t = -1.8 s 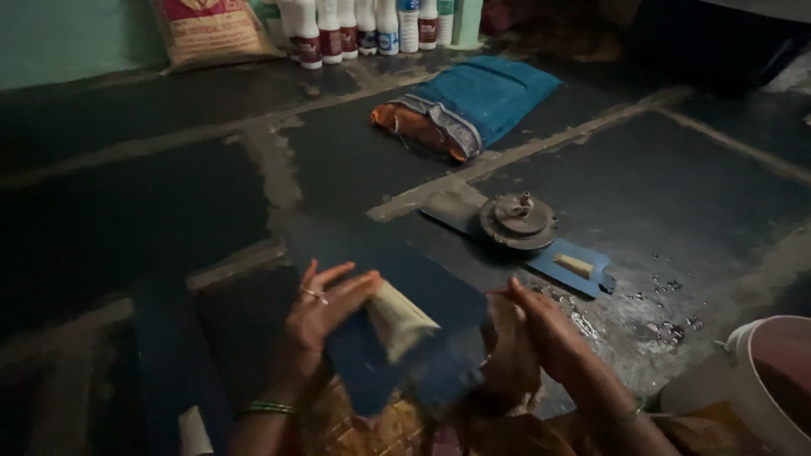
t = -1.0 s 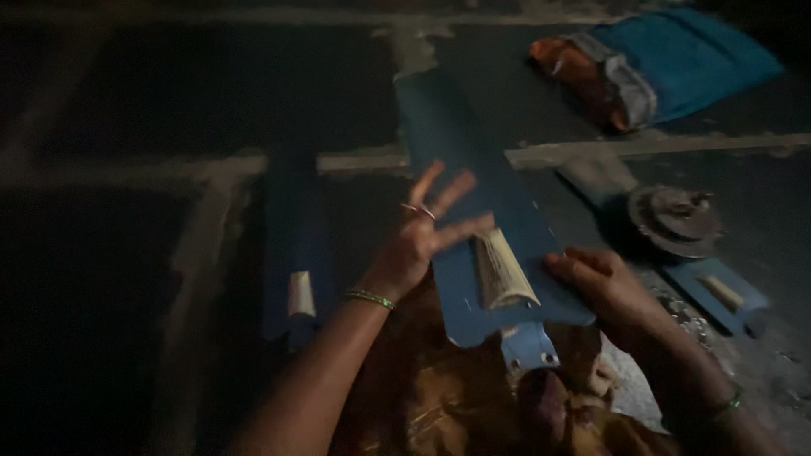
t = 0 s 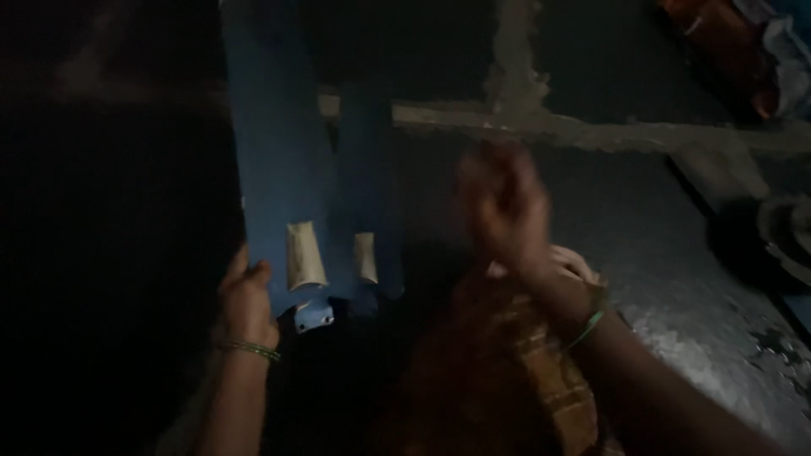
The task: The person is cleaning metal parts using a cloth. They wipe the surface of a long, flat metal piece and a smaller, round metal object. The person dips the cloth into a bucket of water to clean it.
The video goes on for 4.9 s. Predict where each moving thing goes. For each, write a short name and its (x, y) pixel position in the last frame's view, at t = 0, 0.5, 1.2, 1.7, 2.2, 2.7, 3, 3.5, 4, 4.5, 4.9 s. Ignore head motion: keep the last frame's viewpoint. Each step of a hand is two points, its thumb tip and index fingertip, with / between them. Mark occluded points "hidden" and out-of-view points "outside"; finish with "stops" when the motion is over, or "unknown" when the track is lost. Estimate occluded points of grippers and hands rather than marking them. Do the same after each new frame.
blue fan blade with gold trim: (281, 165) (244, 192) (246, 209) (262, 204) (270, 199) (266, 191) (269, 188) (259, 190) (263, 202) (286, 203) (293, 196)
blue fan blade with gold trim: (367, 203) (367, 203) (367, 203) (358, 195) (356, 198) (354, 194) (353, 187) (341, 184) (347, 187) (350, 194) (355, 182)
left hand: (263, 260)/(257, 233) (215, 280)/(205, 258) (201, 286)/(193, 267) (213, 280)/(208, 256) (257, 261)/(230, 240) (300, 274)/(264, 245) (305, 280)/(275, 250) (314, 310)/(300, 271) (304, 303)/(287, 262) (327, 313)/(310, 262) (332, 286)/(317, 250)
right hand: (482, 186)/(487, 150) (456, 238)/(436, 239) (428, 272)/(423, 256) (390, 295)/(386, 274) (389, 303)/(386, 285) (377, 296)/(378, 290) (365, 295)/(367, 283) (356, 306)/(345, 299) (349, 302)/(349, 284) (369, 306)/(368, 301) (390, 247)/(394, 248)

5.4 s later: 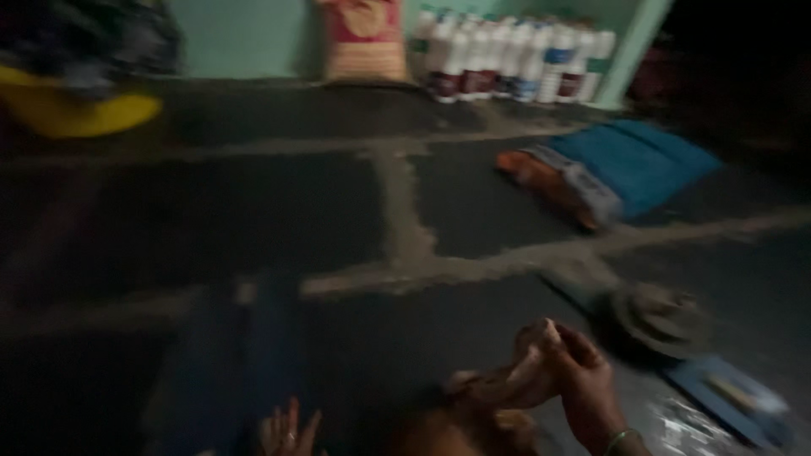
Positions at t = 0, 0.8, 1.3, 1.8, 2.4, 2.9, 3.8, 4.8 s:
round metal fan motor: (659, 320) (659, 320) (659, 320) (642, 315) (645, 319) (648, 337) (568, 338) (554, 340)
peach cleaning cloth: (517, 377) (500, 406) stops
left hand: (324, 444)/(316, 409) (549, 436)/(537, 386) outside/(529, 395) outside/(528, 400) outside/(524, 403) outside/(518, 407) unknown
right hand: (553, 334)/(546, 328) outside/(579, 433) (666, 331)/(681, 321) (643, 305)/(653, 305) (638, 320)/(643, 311) (632, 333)/(637, 321) (539, 335)/(545, 323) (524, 336)/(526, 324)

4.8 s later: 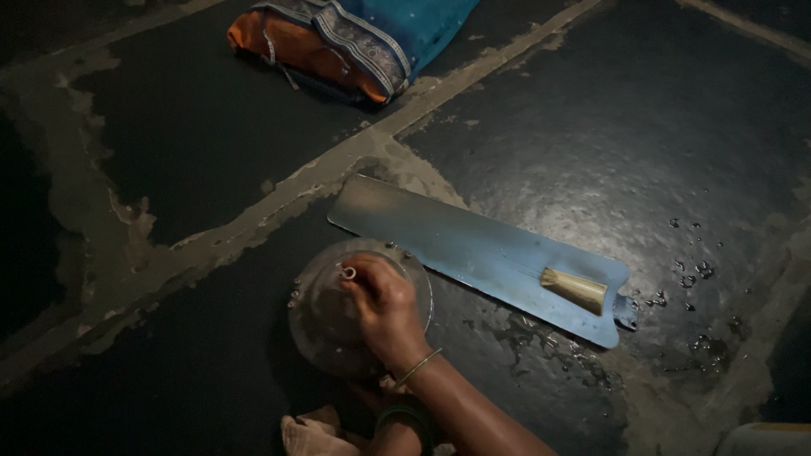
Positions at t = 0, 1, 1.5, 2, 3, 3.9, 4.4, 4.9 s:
dusty blue fan blade with gold trim: (471, 256) (467, 239) (465, 237) (468, 234) (724, 267) (509, 317) (479, 306) (482, 301)
peach cleaning cloth: (317, 436) (317, 436) (317, 436) (317, 436) (317, 436) (317, 436) (421, 413) (434, 404)
right hand: (347, 287)/(345, 269) (601, 269)/(620, 254) (598, 291)/(604, 285) (591, 279)/(582, 279) outside (415, 367)/(389, 352) (454, 441)/(451, 417) (481, 410)/(497, 391)

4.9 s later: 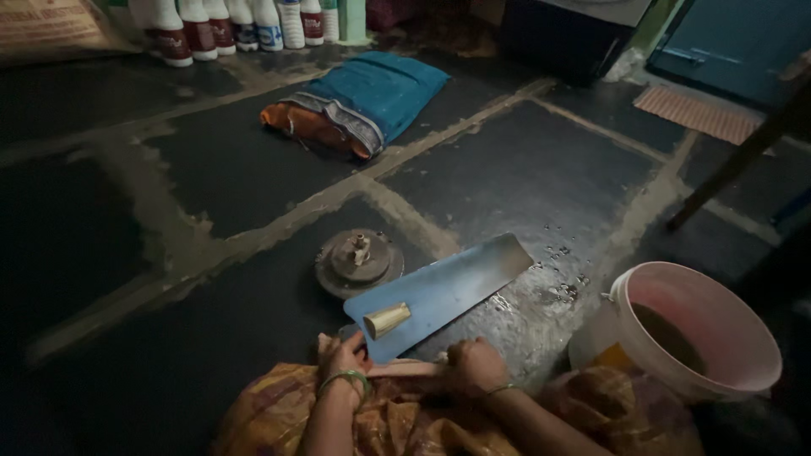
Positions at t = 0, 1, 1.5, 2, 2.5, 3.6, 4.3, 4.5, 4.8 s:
dusty blue fan blade with gold trim: (437, 291) (439, 308) stops
peach cleaning cloth: (405, 369) (583, 268) (553, 228) (593, 236) hidden (584, 333) (542, 360) (534, 378) (557, 364)
white plastic bucket: (674, 339) (674, 339) (674, 339) (674, 339) (674, 339) (620, 341) (562, 363) stops
left hand: (362, 323)/(349, 326) (356, 305)/(345, 290) (457, 450)/(457, 431) (373, 430)/(365, 421) (373, 446)/(363, 444) (520, 349)/(529, 330) (519, 358)/(531, 329) (522, 359)/(529, 333) (527, 357)/(531, 335)
right hand: (441, 376)/(452, 363) (653, 211)/(643, 208) (623, 163)/(619, 156) (690, 177)/(687, 164) unknown

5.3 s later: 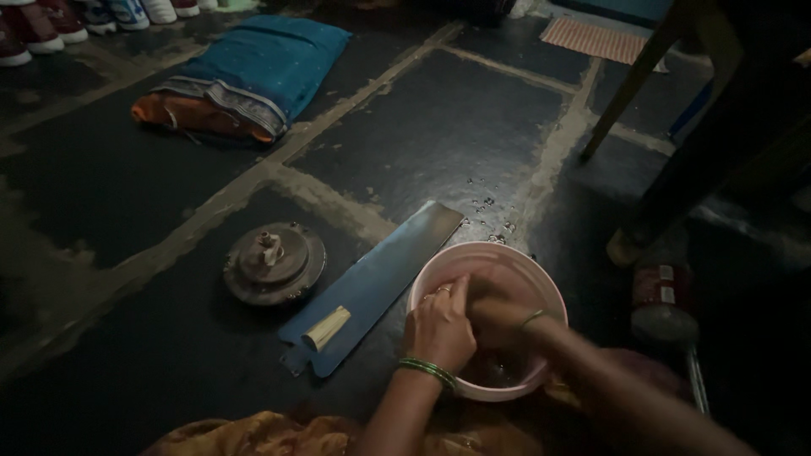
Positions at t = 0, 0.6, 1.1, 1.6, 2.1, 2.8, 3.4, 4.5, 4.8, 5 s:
peach cleaning cloth: (488, 317) (497, 306) (507, 309) (497, 307) (488, 295) (448, 276) (453, 288) (457, 291) (463, 281) (470, 280)
left hand: (459, 314)/(463, 275) (473, 306)/(474, 293) (491, 316)/(487, 289) (487, 282)/(483, 271) (505, 266)/(490, 260) (404, 230)/(392, 221) (426, 254)/(423, 243) (470, 247)/(450, 181) (470, 235)/(448, 181) (478, 235)/(463, 192)
right hand: (474, 338)/(462, 337) (533, 273)/(521, 270) (541, 261)/(527, 248) (503, 285)/(494, 251) (489, 271)/(484, 246) (494, 250)/(484, 242) (462, 287)/(458, 273) (491, 210)/(481, 198) (475, 247)/(462, 222) (476, 230)/(470, 220)

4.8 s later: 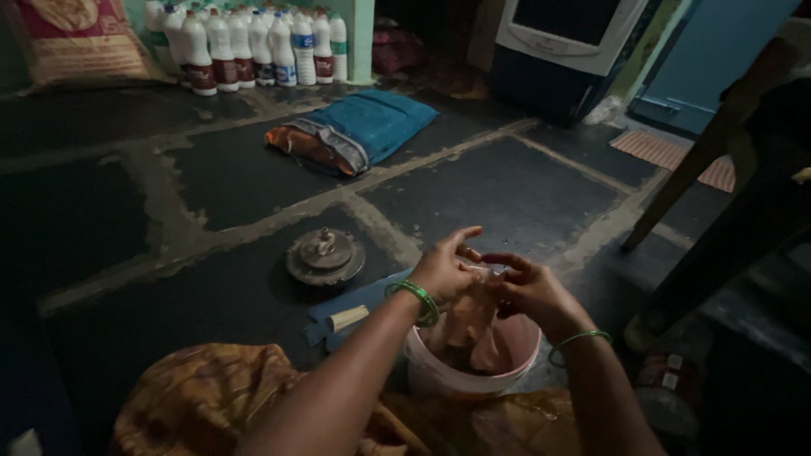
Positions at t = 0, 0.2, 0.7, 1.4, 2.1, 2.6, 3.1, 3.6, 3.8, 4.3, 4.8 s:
peach cleaning cloth: (471, 314) (479, 317) (495, 288) (475, 332) (474, 327) (462, 296) (452, 339) (482, 281) (458, 342) (447, 366) (429, 341)
white plastic bucket: (474, 337) (474, 337) (474, 337) (474, 337) (462, 333) (445, 351) stops
left hand: (485, 274)/(478, 227) (492, 276)/(489, 238) (457, 300)/(459, 291) (480, 301)/(479, 288) (455, 385)/(436, 376) (440, 416)/(419, 413) (451, 330)/(445, 290) (454, 328)/(447, 323) (442, 317)/(439, 318) (436, 390)/(431, 374) (460, 305)/(442, 290)
right hand: (487, 284)/(483, 264) (493, 273)/(492, 266) (556, 223)/(558, 219) (478, 326)/(473, 318) (495, 302)/(486, 292) (498, 254)/(486, 244) (451, 321)/(445, 320) (548, 232)/(539, 225) (487, 319)/(478, 309) (455, 344)/(459, 335) (463, 330)/(464, 319)

